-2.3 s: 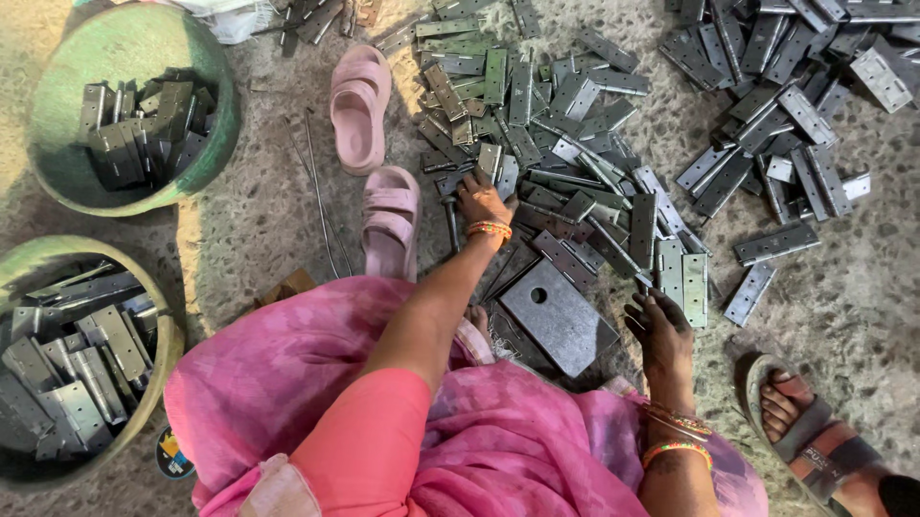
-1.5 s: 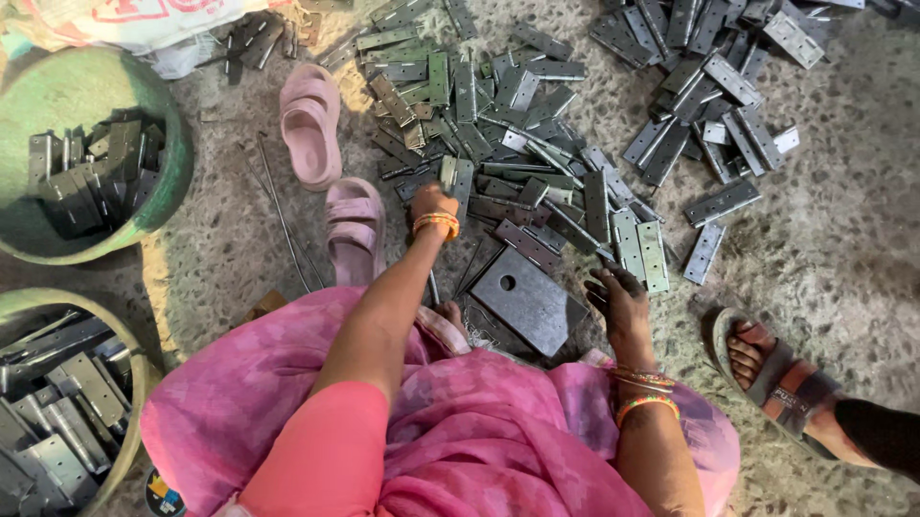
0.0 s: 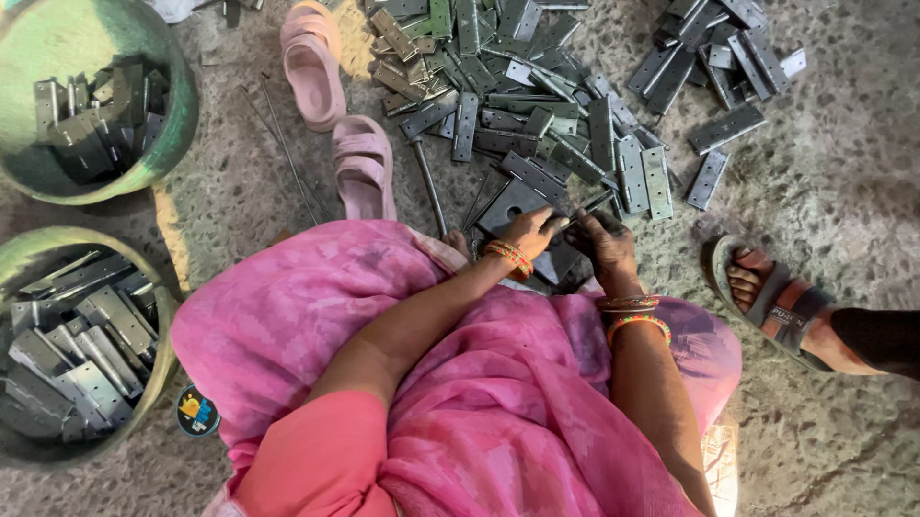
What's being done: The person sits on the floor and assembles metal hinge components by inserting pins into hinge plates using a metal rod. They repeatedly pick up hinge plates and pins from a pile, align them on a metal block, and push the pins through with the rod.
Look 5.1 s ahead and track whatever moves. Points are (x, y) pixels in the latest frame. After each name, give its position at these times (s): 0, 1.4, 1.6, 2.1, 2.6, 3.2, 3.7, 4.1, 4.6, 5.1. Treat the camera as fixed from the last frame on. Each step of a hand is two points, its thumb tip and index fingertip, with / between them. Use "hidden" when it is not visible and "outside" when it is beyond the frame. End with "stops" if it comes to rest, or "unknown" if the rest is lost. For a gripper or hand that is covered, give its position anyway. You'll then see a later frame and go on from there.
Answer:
stack of steel hinges: (575, 230) (577, 224) (592, 218) (593, 213) (592, 208) (575, 204) (610, 192) (587, 205) (585, 203) (586, 196)
left hand: (570, 217)/(562, 209) (496, 154)/(487, 162) (519, 147)/(513, 141) (533, 221)/(528, 205) (590, 226)/(580, 193) (571, 199)/(569, 202) outside outside outside outside
right hand: (583, 212)/(581, 209) (590, 205)/(596, 195) (603, 199)/(611, 189) (604, 196)/(610, 190) (599, 189)/(588, 187) (596, 196)/(581, 192) (610, 193)/(614, 189) (588, 201)/(592, 204) (589, 190)/(591, 190) (587, 183)/(587, 182)

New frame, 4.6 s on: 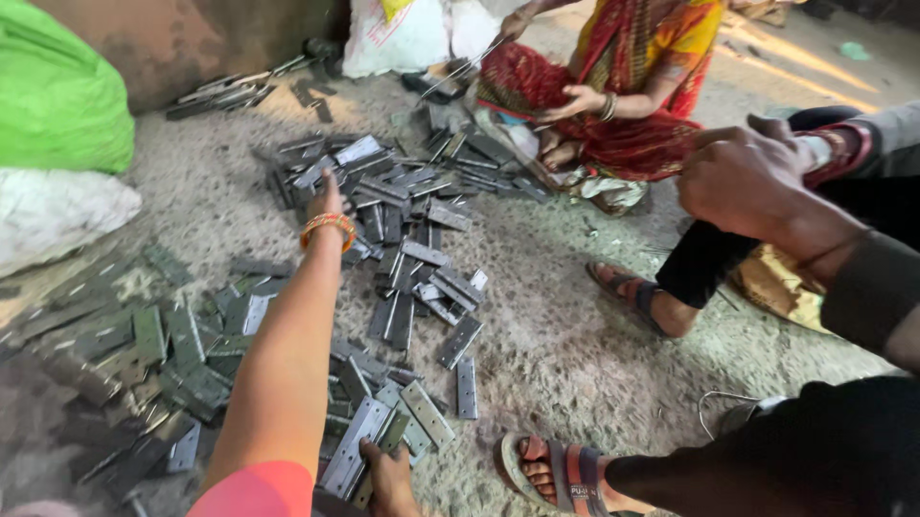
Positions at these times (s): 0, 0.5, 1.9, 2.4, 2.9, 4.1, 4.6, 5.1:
stack of steel hinges: (365, 448) (361, 442) (363, 440) (364, 442) (363, 444) (366, 435) (365, 433) (366, 426)
left hand: (323, 158)/(349, 192) (309, 177)/(324, 203) (299, 189)/(306, 204) (323, 196)/(299, 191) (316, 199)/(291, 161) (327, 377)/(310, 361) (326, 379)/(314, 364) (325, 382)/(321, 374)

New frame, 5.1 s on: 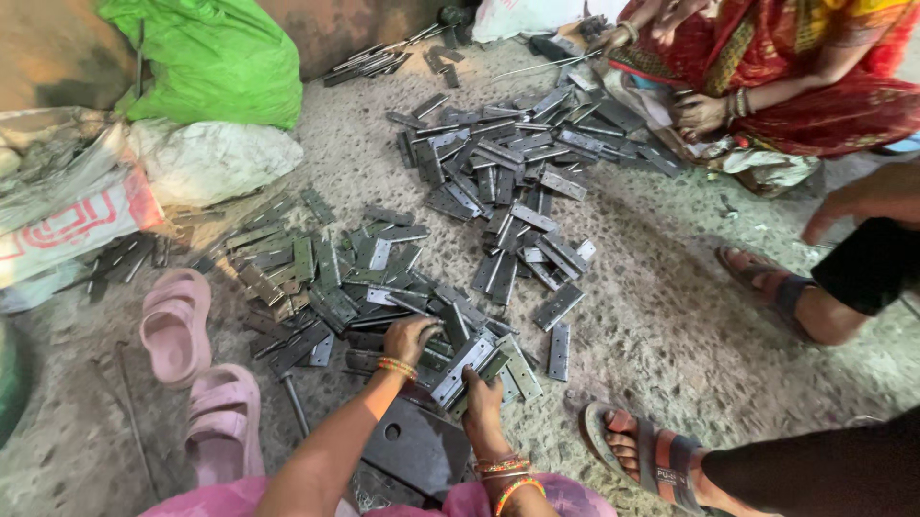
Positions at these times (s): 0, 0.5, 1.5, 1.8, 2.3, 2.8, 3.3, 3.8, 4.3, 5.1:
stack of steel hinges: (471, 372) (485, 374) (461, 424) (463, 417) (484, 410) (482, 410) (478, 407) (473, 410) (456, 415) (450, 403)
left hand: (440, 326)/(438, 318) (403, 318)/(404, 309) (500, 370)/(480, 360) (475, 373)/(465, 362) (380, 367)/(371, 361) (389, 318)/(390, 309) (389, 321)/(391, 314) (387, 318)/(390, 317) (411, 371)/(407, 360) (454, 435)/(433, 395)
right hand: (466, 365)/(469, 361) (482, 363)/(487, 359) (480, 389)/(456, 377) (467, 395)/(457, 389) (491, 391)/(486, 397) (484, 393)/(490, 391) (480, 393)/(487, 391) (478, 395)/(485, 391) (466, 389)/(456, 390) (430, 410)/(431, 403)

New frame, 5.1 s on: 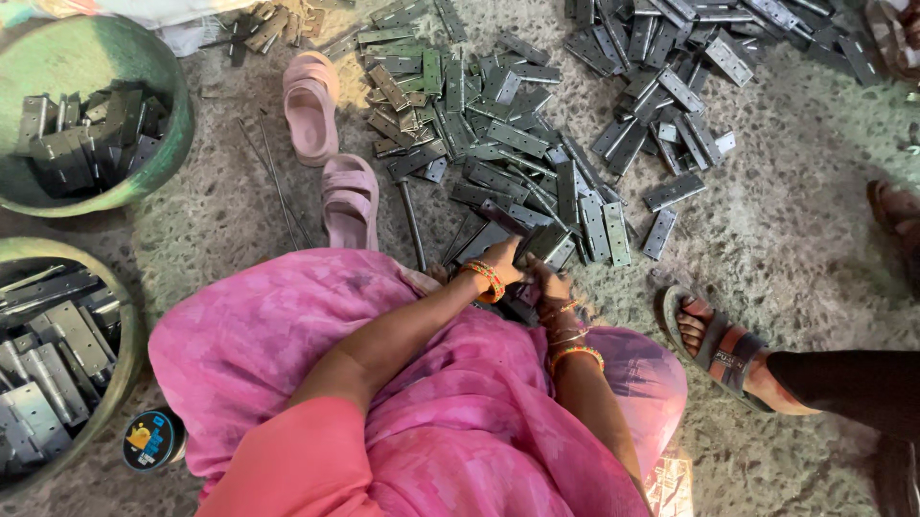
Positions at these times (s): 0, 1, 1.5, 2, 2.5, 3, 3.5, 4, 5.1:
small metal hammer: (411, 218) (411, 218) (408, 211) (521, 175) (563, 250) (461, 196) (420, 227) stops
stack of steel hinges: (542, 250) (538, 265) (540, 264) (537, 265) (543, 269) (539, 265) (548, 267) (426, 179) (32, 332)
left hand: (534, 279)/(522, 241) (493, 247)/(501, 213) (426, 237)/(412, 231) (495, 217)/(491, 215) (517, 287)/(518, 265) (460, 222)/(456, 223) (497, 248)/(482, 220) (472, 216)/(454, 180) (140, 240)/(85, 215)
right hand: (529, 249)/(529, 243) (512, 265)/(530, 245) (513, 263)/(531, 246) (511, 264)/(532, 242) (517, 259)/(529, 248) (514, 262)/(532, 247) (558, 247)/(551, 244) (448, 173)/(447, 171) (517, 253)/(521, 243)

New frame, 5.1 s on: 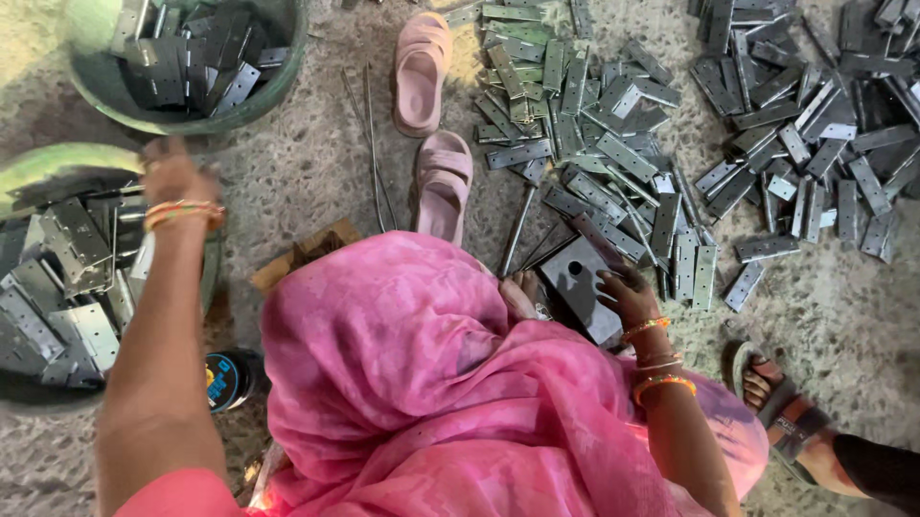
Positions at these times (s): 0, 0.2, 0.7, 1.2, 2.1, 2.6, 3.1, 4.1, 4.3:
stack of steel hinges: hidden hidden hidden (487, 146) (544, 210) (587, 297) (581, 304) (582, 294) (584, 305)
left hand: (221, 167)/(172, 129) (393, 139)/(392, 91) (483, 112)/(484, 100) (472, 130)/(468, 127) (544, 212)/(536, 205) (563, 265)/(582, 256) (562, 192)/(591, 178) (552, 260)/(542, 238) (585, 303)/(588, 274)
right hand: (603, 270)/(604, 259) (612, 283)/(612, 271) (593, 300)/(592, 287) (585, 293)/(586, 280) (589, 273)/(576, 271) (594, 279)/(587, 291) (587, 282)/(583, 296) (607, 272)/(585, 275) (613, 279)/(584, 275)

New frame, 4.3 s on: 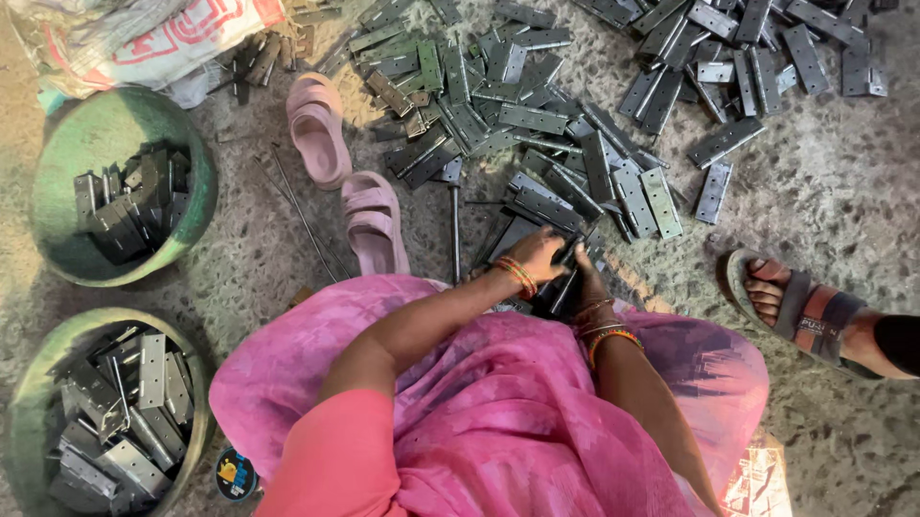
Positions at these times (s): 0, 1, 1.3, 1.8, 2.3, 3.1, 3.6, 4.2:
small metal hammer: (456, 223) (456, 223) (456, 223) (456, 223) (456, 223) (456, 223) (457, 212) (467, 178)
stack of steel hinges: (566, 273) (570, 271) (566, 270) (580, 251) (578, 230) (573, 259) (571, 250) (564, 247)
left hand: (570, 270)/(563, 240) (544, 217)/(554, 206) (529, 211)/(531, 190) (580, 270)/(564, 235) (567, 269)/(547, 213) (573, 268)/(566, 225) (462, 238)/(458, 231) (468, 191)/(466, 195)
right hand: (578, 239)/(551, 245) (563, 253)/(554, 256) (567, 247)/(554, 251) (575, 239)/(556, 253) (552, 241)/(561, 226) (539, 272)/(567, 236) (543, 250)/(563, 233) (536, 248)/(558, 230)

